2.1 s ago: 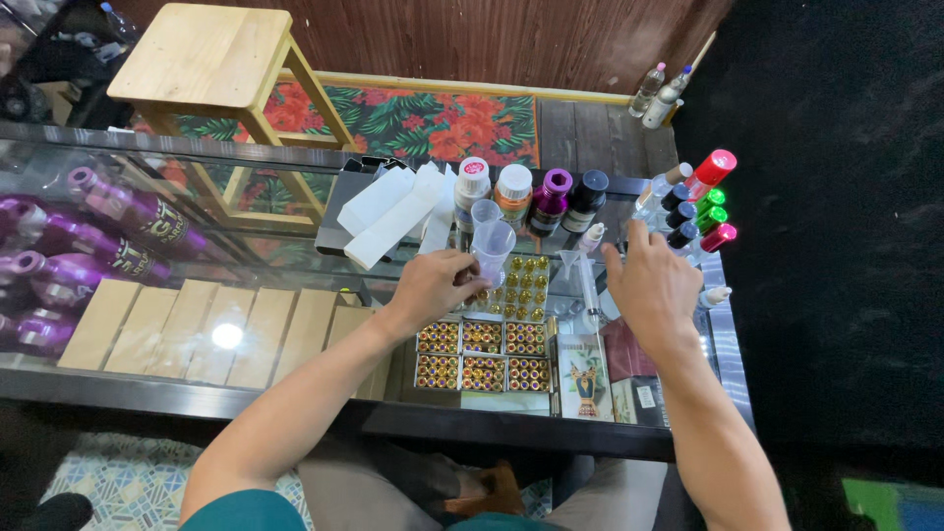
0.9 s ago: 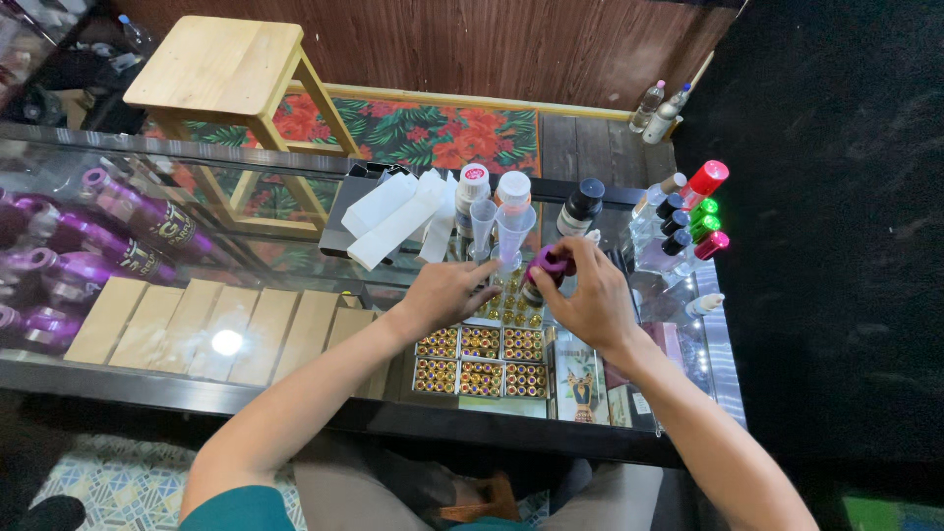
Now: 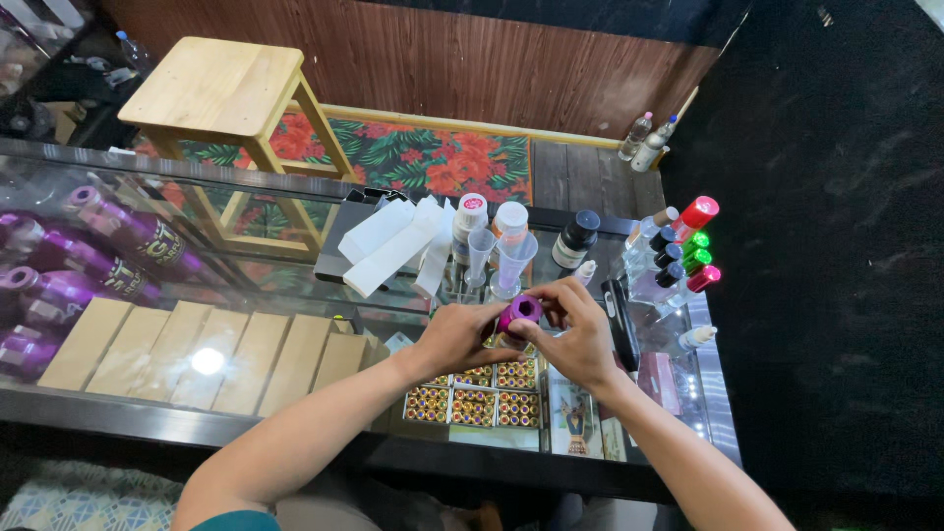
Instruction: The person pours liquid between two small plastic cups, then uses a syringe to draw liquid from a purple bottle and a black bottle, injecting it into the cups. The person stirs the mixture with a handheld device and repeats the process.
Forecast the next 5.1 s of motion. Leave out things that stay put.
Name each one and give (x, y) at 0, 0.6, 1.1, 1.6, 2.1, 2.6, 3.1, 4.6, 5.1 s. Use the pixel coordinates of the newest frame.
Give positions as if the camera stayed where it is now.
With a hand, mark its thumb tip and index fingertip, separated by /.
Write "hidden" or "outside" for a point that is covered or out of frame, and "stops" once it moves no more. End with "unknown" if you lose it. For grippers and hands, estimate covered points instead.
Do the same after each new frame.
purple bottle cap: (525, 308) (521, 310) (525, 311) (525, 311) (531, 308) (560, 293) (540, 290) stops
clear plastic syringe: hidden hidden hidden hidden hidden hidden hidden (610, 272) (636, 261)
left hand: (524, 359)/(515, 318) (523, 354)/(512, 329) (521, 360)/(510, 324) (521, 360)/(510, 328) (520, 360)/(514, 324) (520, 362)/(513, 321) (525, 360)/(524, 303) stops
right hand: (513, 318)/(528, 293) (527, 319)/(515, 289) (516, 323)/(519, 291) (521, 326)/(522, 284) (529, 318)/(525, 290) (559, 299)/(558, 266) (542, 299)/(539, 287) (623, 264)/(624, 231) (667, 254)/(680, 233)

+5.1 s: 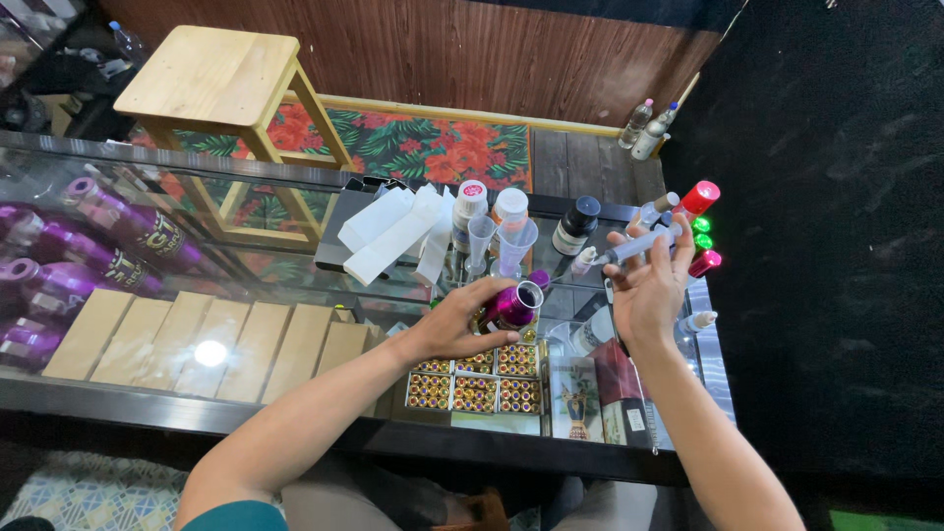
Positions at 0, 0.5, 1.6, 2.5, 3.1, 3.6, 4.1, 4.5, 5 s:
clear plastic syringe: (637, 246) (631, 250) (616, 264) (608, 268) (607, 248) stops
right hand: (668, 239)/(682, 218) (685, 245)/(671, 217) (656, 248)/(616, 248) (651, 253)/(626, 238) (631, 237)/(604, 227) (641, 232)/(602, 229) (647, 229)/(604, 232) (654, 228)/(605, 235) (659, 230)/(606, 240)

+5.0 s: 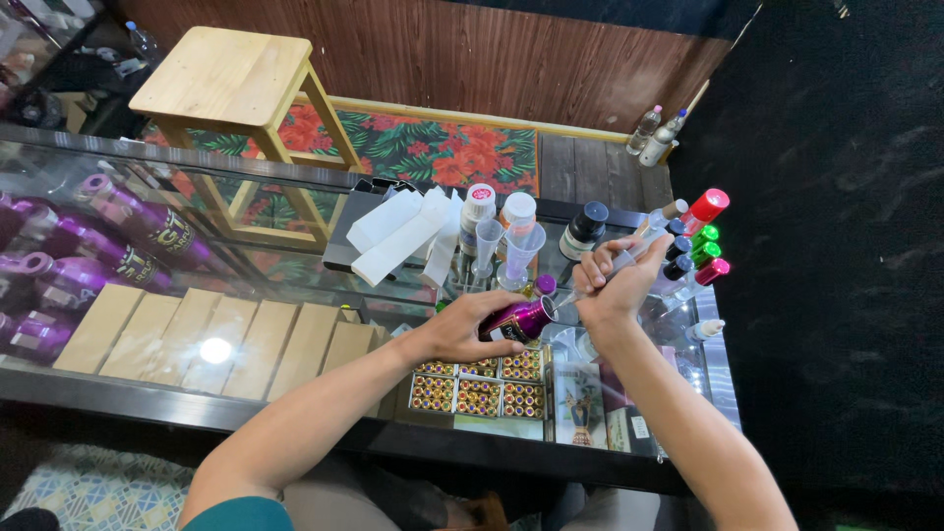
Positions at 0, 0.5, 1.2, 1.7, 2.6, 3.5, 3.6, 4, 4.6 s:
clear plastic syringe: (621, 258) (622, 257) (644, 254) (648, 255) (649, 256) (648, 256) (648, 255) (642, 254) (632, 255)
small narrow plastic measuring cup: (487, 245) (487, 245) (487, 245) (487, 245) (487, 245) (489, 256) (488, 262) (483, 273) (494, 278)
left hand: (525, 350)/(531, 303) (522, 347)/(529, 300) (523, 341)/(526, 291) (527, 338)/(530, 288) (517, 334)/(513, 296) (492, 286)/(474, 257) (496, 290)/(476, 263) (483, 298)/(479, 264) (484, 300)/(494, 283)
right hand: (668, 237)/(615, 246) (635, 243)/(636, 231) (670, 243)/(665, 232) (678, 242)/(673, 233) (674, 243)/(674, 235) (677, 244)/(674, 234) (678, 245)/(674, 234) (664, 245)/(708, 238) (655, 250)/(713, 241)

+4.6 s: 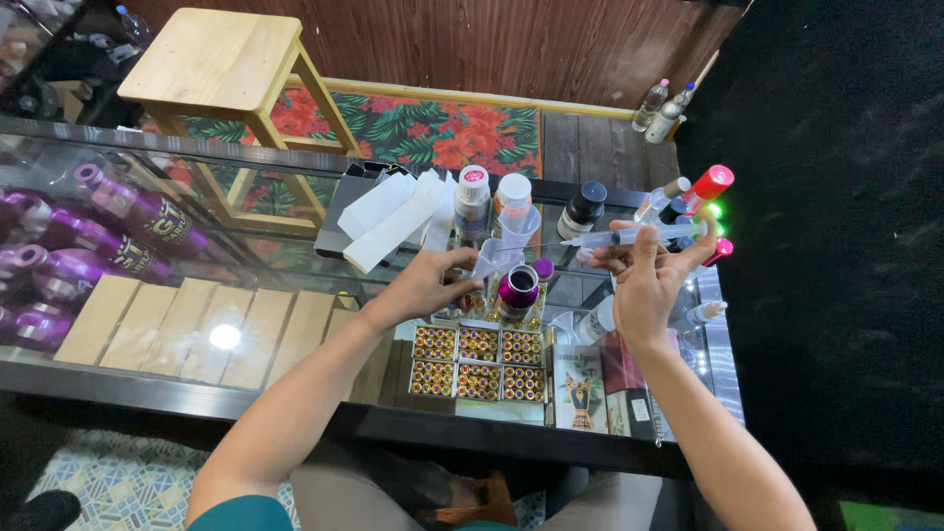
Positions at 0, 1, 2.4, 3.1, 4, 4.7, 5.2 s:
clear plastic syringe: (630, 236) (626, 236) (633, 235) (632, 235) (642, 229) (652, 232) (650, 235)
small narrow plastic measuring cup: (487, 263) (488, 262) (485, 260) (485, 260) (473, 252) (472, 244) (472, 244)
left hand: (479, 285)/(488, 267) (471, 284)/(492, 259) (470, 287)/(487, 272) (472, 286)/(487, 271) (475, 278)/(471, 265) (507, 331)/(499, 283) (512, 323)/(500, 286)
right hand: (653, 230)/(715, 220) (656, 233)/(707, 215) (663, 234)/(699, 216) (662, 233)/(692, 216) (678, 225)/(699, 214) (700, 224)/(720, 206) (692, 228)/(713, 206)

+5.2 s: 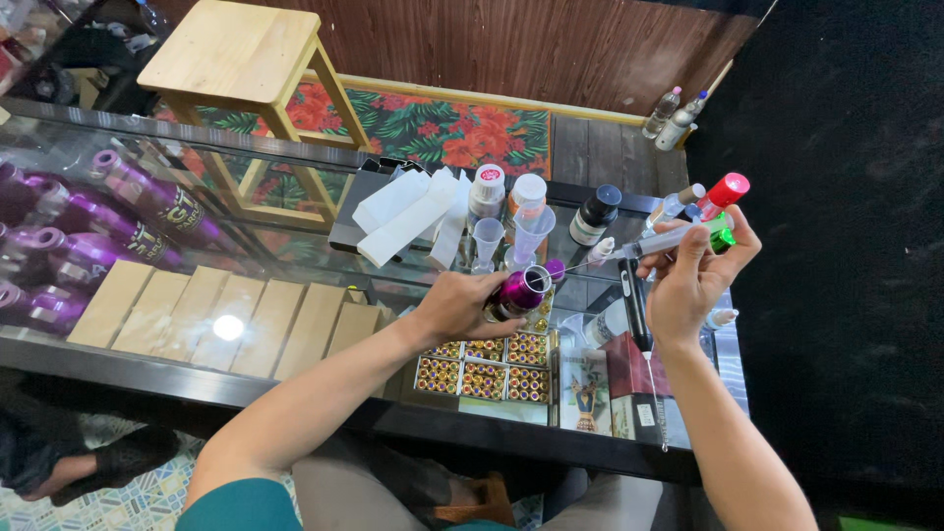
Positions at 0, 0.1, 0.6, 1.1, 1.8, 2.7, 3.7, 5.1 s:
purple bottle cap: (555, 268) (555, 268) (555, 268) (555, 268) (553, 269) (533, 274) stops
right hand: (709, 234)/(731, 213) (709, 234)/(729, 213) (709, 233)/(721, 212) (586, 257)/(595, 233) (552, 288)/(550, 255) (525, 296)/(535, 278) (534, 289)/(522, 275) (526, 288)/(530, 278)

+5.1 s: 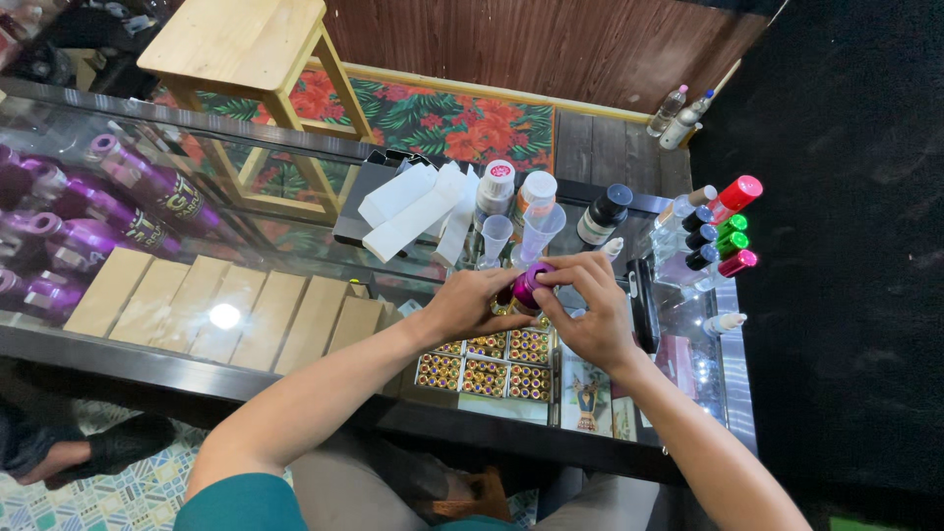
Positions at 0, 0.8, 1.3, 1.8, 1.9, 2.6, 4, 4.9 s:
purple metal bottle: (524, 292) (565, 273) (566, 239) (568, 206) stops
purple bottle cap: (540, 276) (579, 255) (580, 221) (577, 188) stops
small narrow plastic measuring cup: (494, 239) (493, 241) (495, 242) (494, 242) (494, 243) (502, 245) (511, 250) (519, 252)
larger plastic measuring cup: (538, 233) (538, 233) (538, 233) (538, 233) (538, 233) (550, 242) (561, 265) (563, 268)
left hand: (534, 320)/(532, 281) (496, 282)/(470, 264) (489, 274)/(481, 256) (493, 272)/(485, 243) (495, 268)/(486, 235) (503, 269)/(501, 240) (511, 263)/(511, 240) (505, 258)/(515, 241)
right hand: (536, 288)/(541, 278) (562, 266)/(577, 255) (564, 259)/(584, 219) (562, 232)/(584, 186) (571, 232)/(589, 190) (535, 258)/(568, 224) (555, 287)/(567, 242) (555, 285)/(563, 242)

